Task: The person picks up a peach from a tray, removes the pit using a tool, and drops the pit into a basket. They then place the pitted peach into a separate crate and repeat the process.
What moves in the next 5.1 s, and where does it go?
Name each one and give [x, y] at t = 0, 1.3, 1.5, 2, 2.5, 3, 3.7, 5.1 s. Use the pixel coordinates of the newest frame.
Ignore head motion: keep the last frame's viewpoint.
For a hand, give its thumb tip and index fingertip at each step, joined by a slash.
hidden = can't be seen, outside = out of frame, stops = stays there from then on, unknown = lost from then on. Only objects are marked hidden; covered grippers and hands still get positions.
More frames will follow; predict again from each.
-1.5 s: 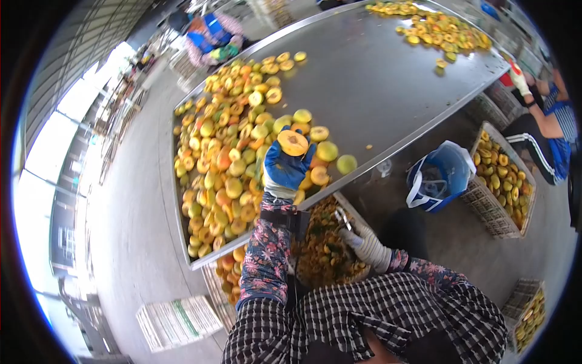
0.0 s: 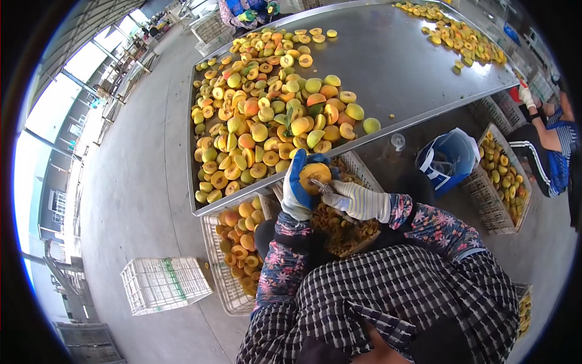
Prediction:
metal pitting tool: [322, 187] [351, 202] [359, 206] [351, 206] [354, 199] [429, 168] [368, 185] [331, 199]
orange peach half: [331, 114] [331, 114] [331, 114] [331, 114] [327, 114] [307, 145] [308, 176] [318, 184]
left hand: [294, 154]/[315, 156] [300, 156]/[312, 158] [253, 180]/[255, 178] [331, 115]/[337, 100] [331, 118]/[320, 102] [287, 149]/[311, 137] [292, 190]/[306, 156] [298, 177]/[310, 167]
right hand: [324, 197]/[324, 194] [359, 212]/[360, 200] [367, 216]/[370, 207] [357, 216]/[358, 209] [361, 210]/[361, 205] [448, 143]/[409, 138] [356, 191]/[343, 163] [334, 212]/[337, 195]

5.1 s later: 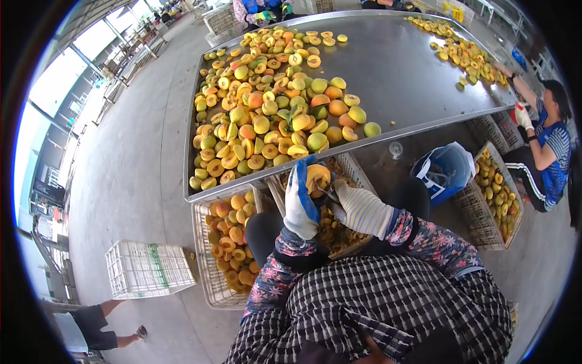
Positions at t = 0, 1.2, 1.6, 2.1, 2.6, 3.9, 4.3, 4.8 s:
metal pitting tool: [329, 194] [327, 193] [329, 193] [342, 200] [343, 201] [316, 177] [318, 186] [326, 188]
orange peach half: [317, 178] [318, 182] [325, 179] [291, 181] hidden hidden hidden hidden
yellow peach half: [301, 122] [301, 122] [301, 122] [301, 122] [301, 122] [303, 167] [306, 174] [312, 175]
left hand: [299, 168]/[312, 160] [304, 163]/[320, 165] [314, 158]/[327, 162] [283, 162]/[288, 165] [266, 135]/[255, 128] [307, 167]/[294, 149] [299, 171]/[291, 154] [297, 164]/[311, 157]
right hand: [332, 207]/[335, 190] [326, 204]/[324, 213] [327, 206]/[328, 210] [343, 215]/[343, 210] [344, 212]/[349, 207] [317, 192]/[325, 179] [317, 203]/[324, 188] [325, 202]/[324, 190]

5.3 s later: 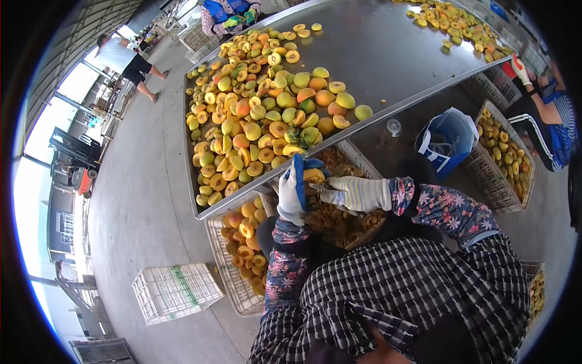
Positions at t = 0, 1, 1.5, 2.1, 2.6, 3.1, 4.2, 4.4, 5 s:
metal pitting tool: [320, 187] [331, 189] [353, 192] [354, 191] [355, 178] [358, 185] [319, 165] [316, 172] [311, 169]
yellow peach half: [313, 177] [324, 173] hidden hidden hidden hidden hidden hidden hidden
orange peach half: [325, 97] [325, 97] [325, 97] [325, 97] [325, 97] [325, 97] [303, 158] [301, 164] [297, 161]
green leaf sprig: [294, 137] [294, 137] [294, 137] [296, 129] hidden hidden [345, 219] [345, 219] hidden
left hand: [313, 172]/[311, 157] [306, 156]/[324, 155] [247, 187]/[248, 186] [291, 128]/[289, 125] [317, 117]/[313, 113] [330, 102]/[328, 86] [306, 155]/[299, 139] [277, 161]/[296, 145] [269, 166]/[284, 144]
right hand: [322, 196]/[322, 196] [335, 181]/[334, 200] [355, 200]/[356, 189] [362, 201]/[356, 185] [363, 188]/[354, 176] [362, 194]/[352, 178] [322, 181]/[326, 163] [327, 186]/[324, 168] [314, 185]/[317, 170]

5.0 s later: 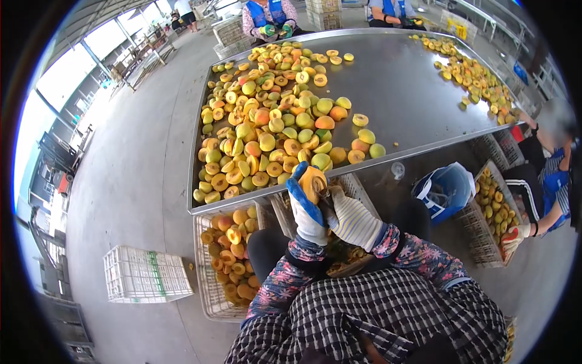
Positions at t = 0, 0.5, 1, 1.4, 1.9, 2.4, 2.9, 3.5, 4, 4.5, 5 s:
metal pitting tool: [324, 194] [323, 202] [321, 208] [320, 202] [323, 209] [334, 213] [347, 221] [349, 228] [357, 219] [338, 186] [328, 209]
orange peach half: [313, 184] [310, 188] [311, 194] [310, 188] [319, 198] [328, 193] [305, 195] hidden hidden hidden hidden
yellow-green peach half: [366, 136] [366, 136] [366, 136] [366, 136] [366, 136] [366, 136] [366, 136] [366, 136] [350, 126] [331, 177] [319, 195]
left hand: [289, 182]/[306, 164] [285, 183]/[308, 169] [289, 183]/[309, 178] [285, 182]/[300, 173] [309, 188]/[317, 173] [315, 173]/[325, 173] [286, 174]/[304, 176] [363, 139]/[358, 126] [344, 114]/[350, 114] [339, 179]/[333, 158] [301, 180]/[320, 179]
right hand: [324, 209]/[329, 196] [325, 217]/[324, 203] [321, 224]/[318, 210] [320, 216]/[317, 202] [327, 214]/[327, 231] [336, 221]/[335, 226] [352, 232]/[352, 225] [355, 238]/[359, 235] [363, 230]/[364, 226] [342, 204]/[349, 191] [329, 223]/[330, 210]

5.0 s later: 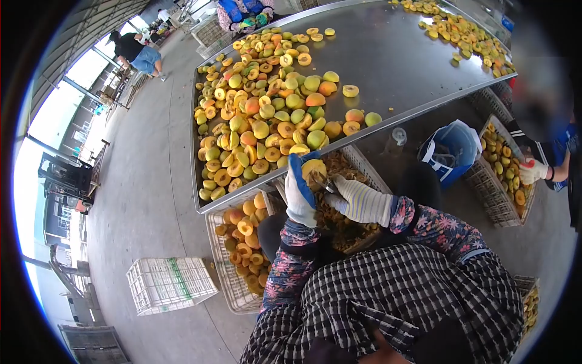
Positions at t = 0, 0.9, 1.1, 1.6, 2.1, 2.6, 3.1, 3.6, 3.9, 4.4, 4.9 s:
metal pitting tool: [326, 185] [326, 186] [329, 184] [351, 196] [386, 160] [396, 88] [377, 102] [329, 184] [320, 177] [317, 179] [321, 192]
yellow-green peach half: [314, 172] [317, 176] [319, 176] [301, 177] hidden hidden hidden hidden hidden hidden hidden
red-yellow peach half: [355, 116] [355, 116] [355, 116] [355, 116] [355, 116] [358, 116] [322, 113] [298, 168] [302, 175] [304, 174] [311, 183]
left hand: [292, 160]/[312, 156] [300, 156]/[319, 160] [300, 154]/[318, 154] [290, 164]/[287, 155] [298, 137]/[295, 129] [359, 119]/[360, 108] [311, 106]/[323, 102] [272, 162]/[293, 150] [277, 169]/[296, 157] [304, 169]/[300, 159] [316, 179]/[313, 169]
right hand: [329, 199]/[328, 186] [327, 192]/[333, 212] [334, 190]/[335, 208] [357, 211]/[356, 201] [391, 157]/[360, 156] [419, 85]/[385, 96] [404, 101]/[370, 125] [336, 200]/[325, 176] [324, 192]/[325, 172] [320, 192]/[327, 179] [326, 202]/[328, 188]

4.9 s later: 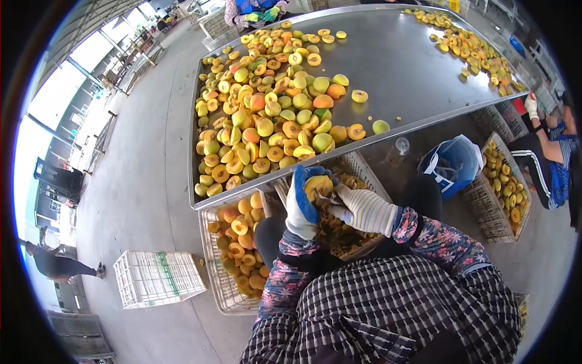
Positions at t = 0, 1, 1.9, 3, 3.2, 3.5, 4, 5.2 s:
metal pitting tool: [327, 197] [341, 193] [351, 212] [366, 195] [352, 153] [330, 165] [333, 186] [343, 187]
red-yellow peach half: [318, 187] [336, 186] hidden hidden hidden hidden hidden hidden
red-orange peach half: [323, 102] [323, 102] [323, 102] [319, 107] [322, 144] [317, 159] [322, 172] [333, 174]
left hand: [325, 184]/[322, 173] [328, 166]/[341, 172] [286, 142]/[278, 135] [306, 94]/[317, 88] [303, 130]/[315, 122] [323, 156]/[309, 134] [308, 163]/[311, 151] [316, 149]/[331, 151]
right hand: [332, 208]/[335, 194] [344, 195]/[345, 216] [358, 221]/[362, 218] [362, 194]/[359, 191] [354, 169]/[357, 152] [333, 184]/[342, 166] [334, 202]/[334, 186] [351, 188]/[349, 210]

